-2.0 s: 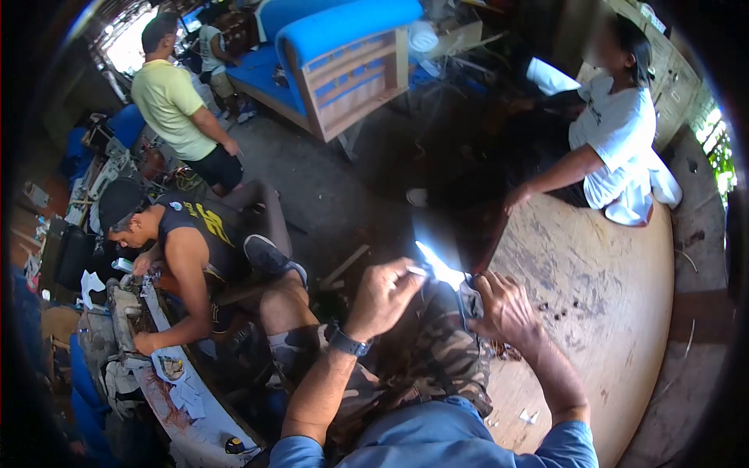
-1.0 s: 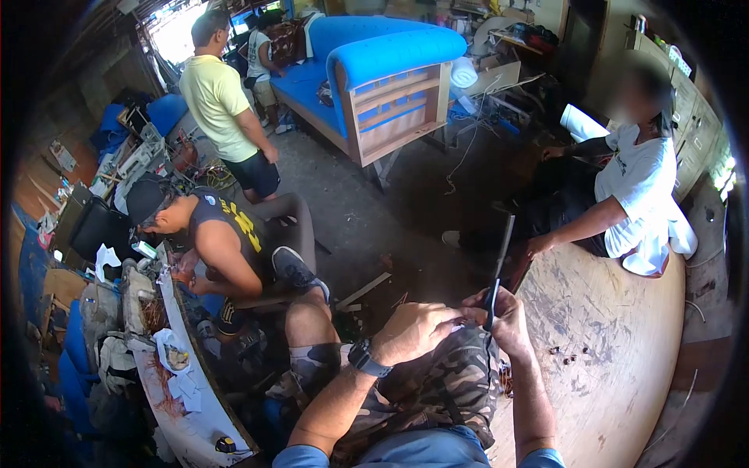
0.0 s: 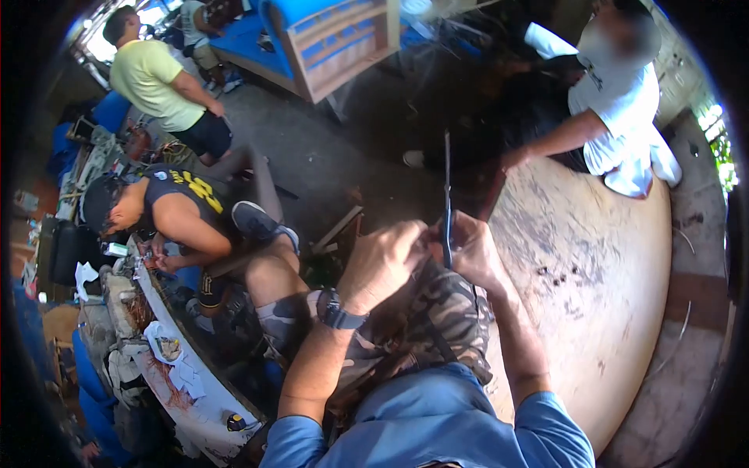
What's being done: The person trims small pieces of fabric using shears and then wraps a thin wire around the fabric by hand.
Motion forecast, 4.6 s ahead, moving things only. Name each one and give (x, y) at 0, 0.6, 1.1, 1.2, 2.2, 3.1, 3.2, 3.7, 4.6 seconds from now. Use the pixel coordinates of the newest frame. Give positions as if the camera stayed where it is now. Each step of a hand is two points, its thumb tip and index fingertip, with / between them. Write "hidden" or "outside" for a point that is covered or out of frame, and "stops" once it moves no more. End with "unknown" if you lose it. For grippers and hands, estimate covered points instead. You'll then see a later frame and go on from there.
large dark-handled metal shears: (447, 206) (476, 186) (471, 180) (469, 178) (444, 212) (479, 183) (449, 199) (430, 223) (437, 224)
small brown-and-white fabric-covered button: (426, 238) (422, 221) (429, 233) (427, 236) (421, 234) (422, 213) (408, 203) (406, 206) (406, 215)
left hand: (422, 248)/(425, 227) (411, 228)/(410, 224) (408, 231)/(410, 219) (405, 231)/(408, 218) (410, 235)/(411, 238) (414, 219)/(415, 224) (400, 209)/(402, 213) (400, 216)/(399, 212) (405, 223)/(404, 213)
right hand: (431, 247)/(435, 234) (432, 225)/(442, 211) (436, 236)/(441, 216) (437, 239)/(441, 217) (434, 242)/(438, 227) (434, 228)/(448, 208) (428, 253)/(451, 223) (418, 279)/(455, 231) (431, 280)/(466, 237)

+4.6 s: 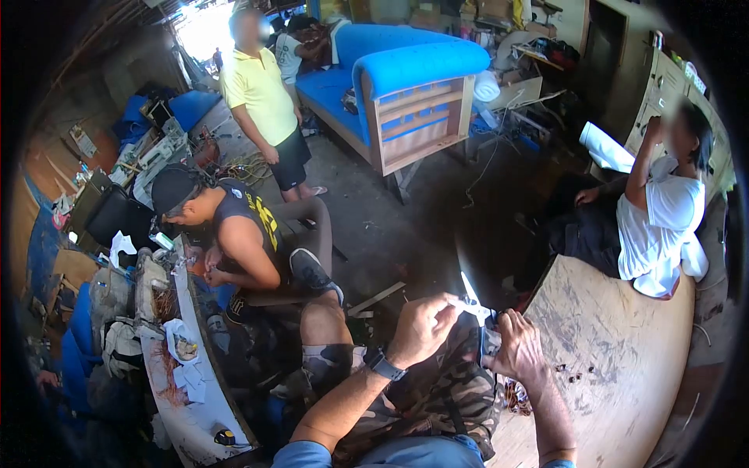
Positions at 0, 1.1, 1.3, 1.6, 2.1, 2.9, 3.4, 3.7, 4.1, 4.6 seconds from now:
large dark-handled metal shears: (481, 312) (484, 323) (504, 310) (507, 286) (508, 286) (492, 300) (517, 287) (523, 278) (515, 273) (517, 288)
small brown-and-white fabric-covered button: (460, 301) (459, 304) (462, 299) (466, 300) (466, 304) (467, 316) (477, 311) (473, 309) (469, 306) (467, 302)
left hand: (458, 307)/(459, 299) (458, 310)/(456, 304) (459, 303)/(460, 302) (460, 299)/(463, 309) (459, 306)/(465, 315) (459, 322)/(458, 320) (467, 315)/(467, 316) (464, 307)/(464, 306) (467, 304)/(470, 303) (462, 301)/(461, 301)
right hand: (466, 357)/(502, 327) (489, 355)/(507, 328) (493, 342)/(504, 333) (469, 306)/(479, 297) (470, 311)/(481, 300) (472, 321)/(476, 308) (481, 311)/(485, 300) (482, 310)/(490, 297) (477, 302)/(483, 291) (475, 306)/(485, 297)

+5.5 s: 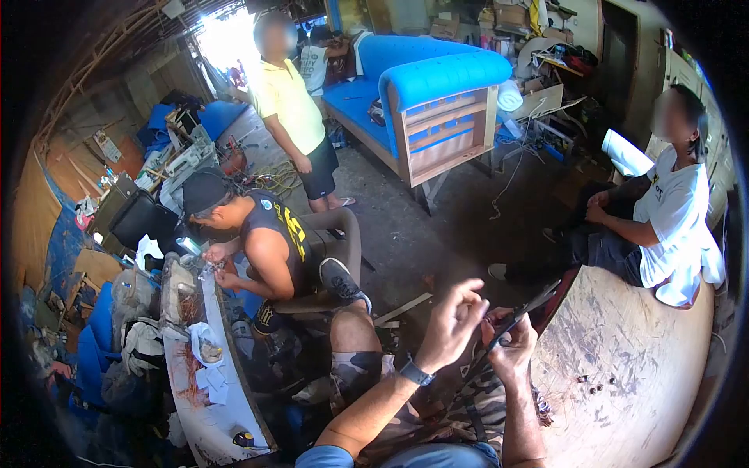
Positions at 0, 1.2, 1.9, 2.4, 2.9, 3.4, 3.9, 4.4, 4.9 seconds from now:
large dark-handled metal shears: (517, 316) (542, 278) (496, 316) (503, 320) (513, 328) (551, 354) (603, 368) (612, 403) (553, 437)
small brown-and-white fabric-covered button: (491, 321) (483, 310) (470, 300) (475, 308) (479, 320) (487, 354) (566, 361) (620, 361) (620, 361)
left hand: (481, 303)/(478, 283) (491, 313)/(491, 309) (477, 303)/(478, 305) (483, 307)/(486, 308) (486, 321)/(488, 314) (508, 350)/(506, 353) (523, 361)/(517, 360) (532, 384)/(537, 380) (546, 385)/(539, 392)
right hand: (485, 325)/(496, 318) (500, 309)/(512, 298) (478, 358)/(513, 332) (492, 361)/(522, 336) (512, 366)/(532, 331) (528, 370)/(544, 338) (585, 380)/(593, 374) (593, 407)/(598, 410) (545, 444)/(537, 442)

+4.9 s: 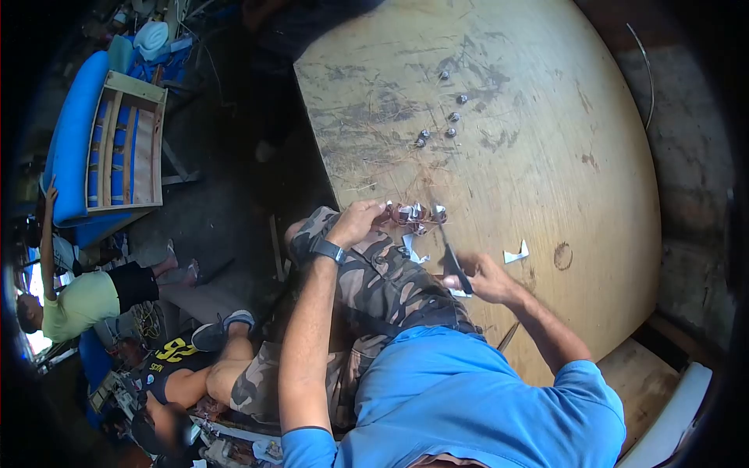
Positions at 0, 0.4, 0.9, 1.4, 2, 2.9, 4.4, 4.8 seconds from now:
large dark-handled metal shears: (449, 252) (428, 264) (417, 264) (443, 271) (417, 254) (154, 290) (198, 288) (210, 249)
small brown-and-white fabric-covered button with thin wire: (389, 212) (376, 214) (382, 217) (378, 220) (379, 279) (199, 345) (211, 309) (227, 293)
left hand: (383, 204)/(390, 213) (364, 203)/(375, 213) (371, 208)/(381, 217) (364, 213)/(379, 219) (337, 275)/(334, 245) (182, 365)/(175, 340) (215, 323)/(211, 317) (229, 313)/(229, 313)
right hand: (443, 280)/(443, 268) (448, 281)/(435, 301) (424, 279)/(419, 296) (433, 310)/(437, 289) (396, 286)/(391, 268) (207, 346)/(187, 320) (231, 306)/(213, 296) (237, 289)/(233, 275)

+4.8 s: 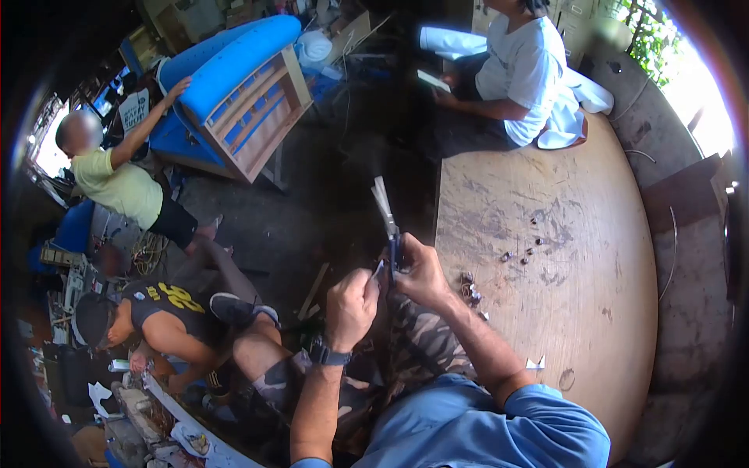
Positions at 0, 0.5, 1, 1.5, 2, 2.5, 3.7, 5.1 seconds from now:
large dark-handled metal shears: (392, 229) (400, 257) (384, 261) (410, 244) (418, 243) (397, 245) (389, 275) (397, 273)
small brown-and-white fabric-covered button with thin wire: (380, 266) (381, 276) (381, 283) (395, 274) (400, 271) (386, 275) (347, 259) (352, 268)
left hand: (371, 280)/(371, 280) (378, 281)/(380, 275) (374, 289)/(374, 283) (383, 283)/(378, 282) (392, 281)/(390, 271) (381, 280)/(376, 277) (342, 262)/(347, 258) (347, 269)/(350, 264)
right hand: (387, 268)/(394, 257) (395, 280)/(399, 261) (394, 286)/(395, 273) (394, 275)/(400, 264) (402, 275)/(408, 259) (384, 275)/(389, 270) (391, 323)/(409, 278) (409, 303)/(422, 282)

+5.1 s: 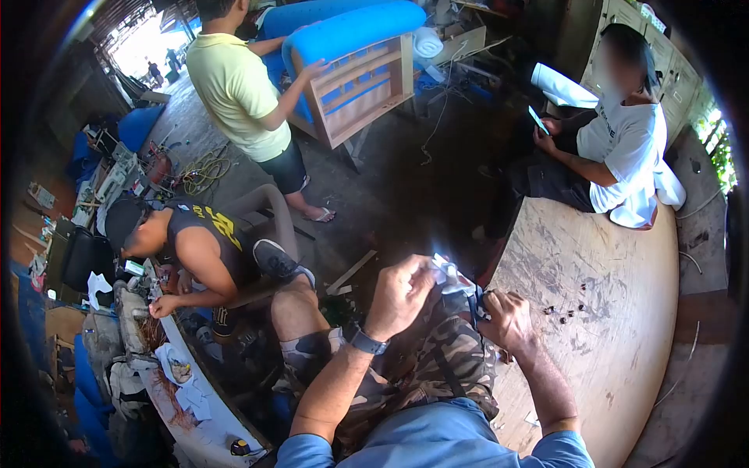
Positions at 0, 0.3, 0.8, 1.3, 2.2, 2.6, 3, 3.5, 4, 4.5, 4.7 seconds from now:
large dark-handled metal shears: (468, 288) (507, 263) (485, 255) (505, 245) (497, 240) (496, 243) (504, 229) (492, 229) (453, 283) (453, 275) (459, 278)
small brown-and-white fabric-covered button with thin wire: (441, 268) (447, 283) (456, 283) (462, 270) (461, 270) (456, 267) (462, 267) (455, 267) (437, 251) (451, 262) (452, 263)
left hand: (437, 267)/(439, 263) (443, 282)/(447, 272) (448, 291)/(458, 264) (453, 277)/(452, 278) (413, 252)/(419, 268) (444, 269)/(444, 260) (450, 277)/(450, 282) (447, 273)/(446, 274) (428, 258)/(434, 258) (439, 272)/(440, 267) (439, 275)/(440, 272)
right hand: (468, 319)/(488, 304) (479, 288)/(486, 274) (464, 292)/(469, 275) (466, 276)/(473, 266) (457, 265)/(470, 259) (454, 268)/(467, 258) (463, 269)/(474, 257) (459, 264)/(467, 252) (436, 327)/(469, 286) (442, 325)/(478, 282) (455, 322)/(485, 293)

